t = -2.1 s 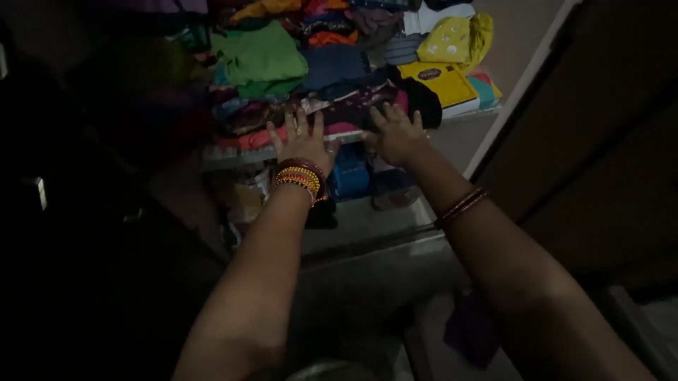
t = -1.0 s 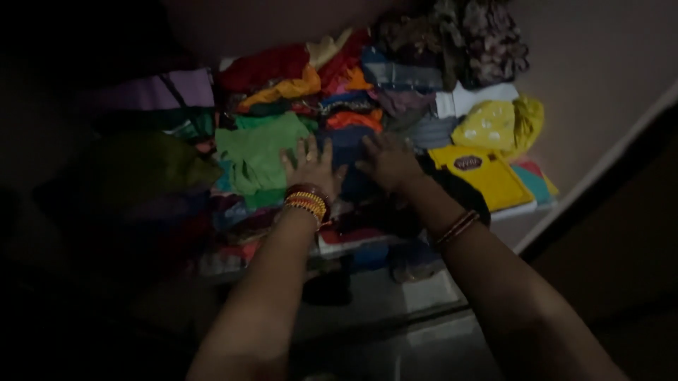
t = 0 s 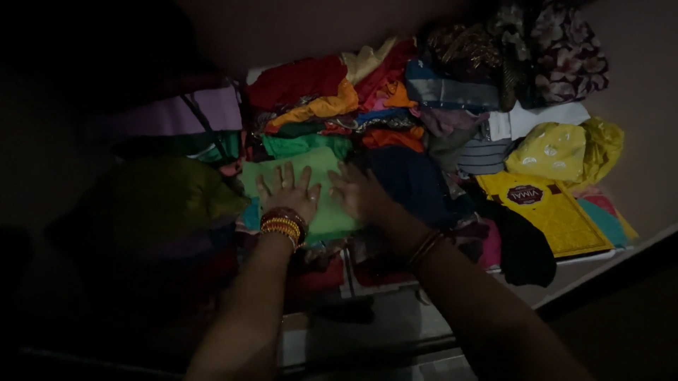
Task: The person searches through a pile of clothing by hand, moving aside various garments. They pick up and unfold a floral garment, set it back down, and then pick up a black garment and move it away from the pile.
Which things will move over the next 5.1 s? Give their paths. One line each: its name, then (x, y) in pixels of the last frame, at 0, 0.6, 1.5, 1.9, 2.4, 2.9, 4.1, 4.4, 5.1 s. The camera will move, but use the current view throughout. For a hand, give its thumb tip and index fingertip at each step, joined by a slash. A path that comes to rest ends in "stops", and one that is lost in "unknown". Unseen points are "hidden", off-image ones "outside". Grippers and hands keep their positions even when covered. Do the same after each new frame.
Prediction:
navy blue folded garment: (405, 185) (405, 185) (351, 186) (355, 187) (357, 173) (360, 151) (239, 155) (236, 159) (257, 167)
left hand: (318, 187)/(306, 167) (305, 192)/(297, 175) (295, 236)/(306, 180) (290, 236)/(307, 182) (360, 221)/(331, 157) (338, 159)/(351, 138) (220, 211)/(237, 192) (227, 235)/(237, 203) (256, 196)/(225, 183)
right hand: (330, 194)/(330, 171) (372, 249)/(351, 200) (358, 238)/(337, 210) (353, 221)/(349, 207) (371, 179)/(372, 167) (389, 157)/(383, 147) (299, 207)/(279, 187) (301, 221)/(278, 203) (273, 199)/(288, 164)

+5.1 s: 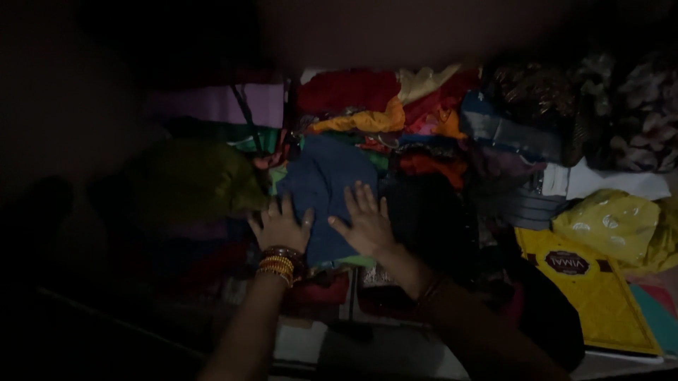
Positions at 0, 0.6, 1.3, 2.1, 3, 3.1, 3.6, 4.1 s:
navy blue folded garment: (328, 194) (340, 205) (343, 209) (330, 205) (342, 197) (343, 198) (339, 209) (345, 210)
left hand: (311, 215)/(285, 196) (327, 200)/(302, 191) (323, 206)/(350, 165) (333, 265)/(382, 236) (358, 237)/(358, 206) (357, 249)/(364, 208) (357, 240)/(358, 225) (363, 234)/(348, 203)
right hand: (328, 220)/(348, 188) (357, 193)/(387, 171) (340, 221)/(356, 148) (376, 252)/(356, 221) (372, 178)/(372, 180) (368, 182)/(368, 184) (357, 193)/(361, 186) (351, 219)/(345, 197)

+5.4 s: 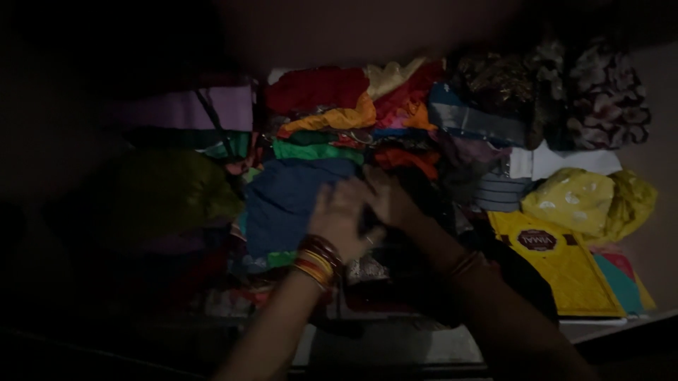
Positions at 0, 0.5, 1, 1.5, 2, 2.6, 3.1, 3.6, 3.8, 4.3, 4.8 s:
navy blue folded garment: (299, 204) (299, 204) (299, 204) (299, 204) (299, 204) (312, 203) (318, 195) (316, 193) (311, 193) (308, 187) (356, 172)
light green folded garment: (282, 258) (282, 258) (282, 258) (282, 258) (282, 258) (338, 244) (347, 229) (361, 220) (357, 215) (362, 194) (424, 202)
left hand: (374, 225)/(353, 178) (401, 248)/(395, 217) (424, 225)/(407, 212) (342, 259)/(313, 200) (339, 276)/(323, 202) (324, 246)/(322, 207) (327, 227)/(332, 203) (333, 224)/(334, 193) (330, 219)/(329, 192) (335, 228)/(324, 185) (388, 221)/(380, 164)
right hand: (357, 191)/(364, 169) (425, 210)/(425, 206) (480, 179)/(433, 186) (437, 187)/(430, 190) (365, 191)/(370, 157) (337, 260)/(338, 205) (363, 229)/(366, 211) (373, 208)/(352, 226) (367, 209)/(353, 212) (381, 201)/(355, 198) (388, 179)/(359, 169)

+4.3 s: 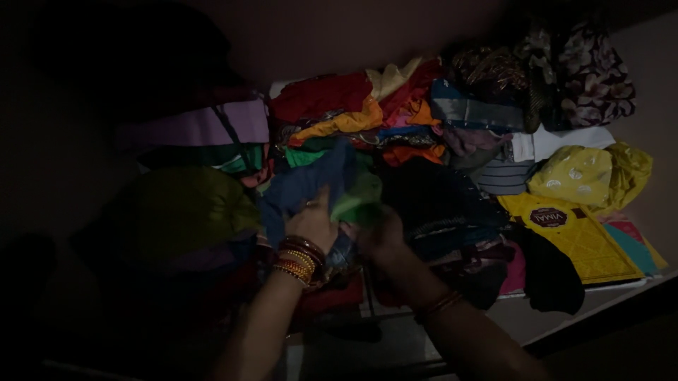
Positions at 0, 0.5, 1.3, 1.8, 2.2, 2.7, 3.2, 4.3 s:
navy blue folded garment: (307, 185) (352, 167) (521, 179) (537, 234) (543, 235) (541, 228) (533, 206) (533, 206)
light green folded garment: (360, 190) (418, 194) (597, 222) (591, 284) (567, 296) (568, 278) (568, 263) (568, 263)
maroon floral garment: (595, 78) (595, 78) (595, 78) (595, 78) (595, 78) (595, 78) (644, 26) outside
left hand: (335, 225)/(323, 184) (385, 215)/(375, 159) (485, 200)/(468, 199) (506, 244)/(489, 223) (515, 237)/(520, 199) (529, 246)/(508, 222) (551, 237)/(533, 208) (545, 65)/outside
right hand: (379, 197)/(354, 196) (385, 175)/(357, 167) (592, 189)/(543, 176) (617, 222)/(591, 223) (571, 216)/(575, 191) (538, 217)/(553, 197) (560, 76)/(622, 31) (558, 26)/outside

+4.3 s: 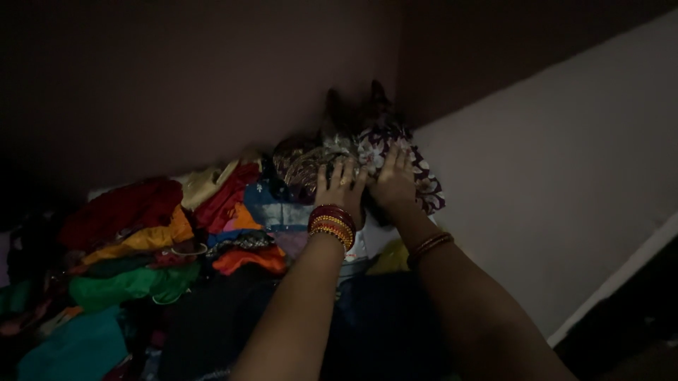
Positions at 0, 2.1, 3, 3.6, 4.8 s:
maroon floral garment: (400, 169) (228, 343) (188, 352) (169, 375) outside
left hand: (357, 210)/(365, 165) (178, 315)/(187, 315) (133, 326)/(141, 310) (95, 373)/(82, 362) (45, 303)/(48, 303)
right hand: (364, 176)/(397, 142) (217, 341)/(214, 319) (243, 316)/(236, 303) (240, 326)/(254, 302) (200, 242)/(193, 239)

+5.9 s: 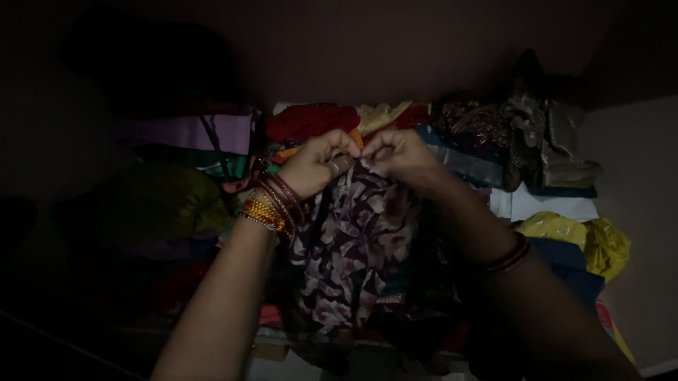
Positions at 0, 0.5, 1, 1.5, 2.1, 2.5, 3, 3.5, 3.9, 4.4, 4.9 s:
maroon floral garment: (358, 238) (380, 219) (387, 210) (399, 208) (364, 215) (363, 200) (365, 149) (362, 252) (367, 274) (372, 261) (367, 264)
left hand: (351, 163)/(357, 156) (331, 186)/(351, 178) (358, 175)/(352, 162) (418, 216)/(361, 183) (299, 183)/(299, 174) (283, 148)/(277, 137) (258, 96)/(265, 58) (265, 299)/(306, 284) (293, 350)/(329, 334) (336, 304)/(364, 299) (316, 280)/(338, 260)
right hand: (372, 167)/(363, 153) (393, 144)/(386, 131) (408, 140)/(405, 130) (424, 139)/(429, 139) (421, 173)/(414, 162) (428, 161)/(418, 142) (430, 106)/(423, 91) (444, 283)/(428, 272) (393, 306)/(375, 278) (388, 301)/(363, 281) (393, 281)/(391, 287)

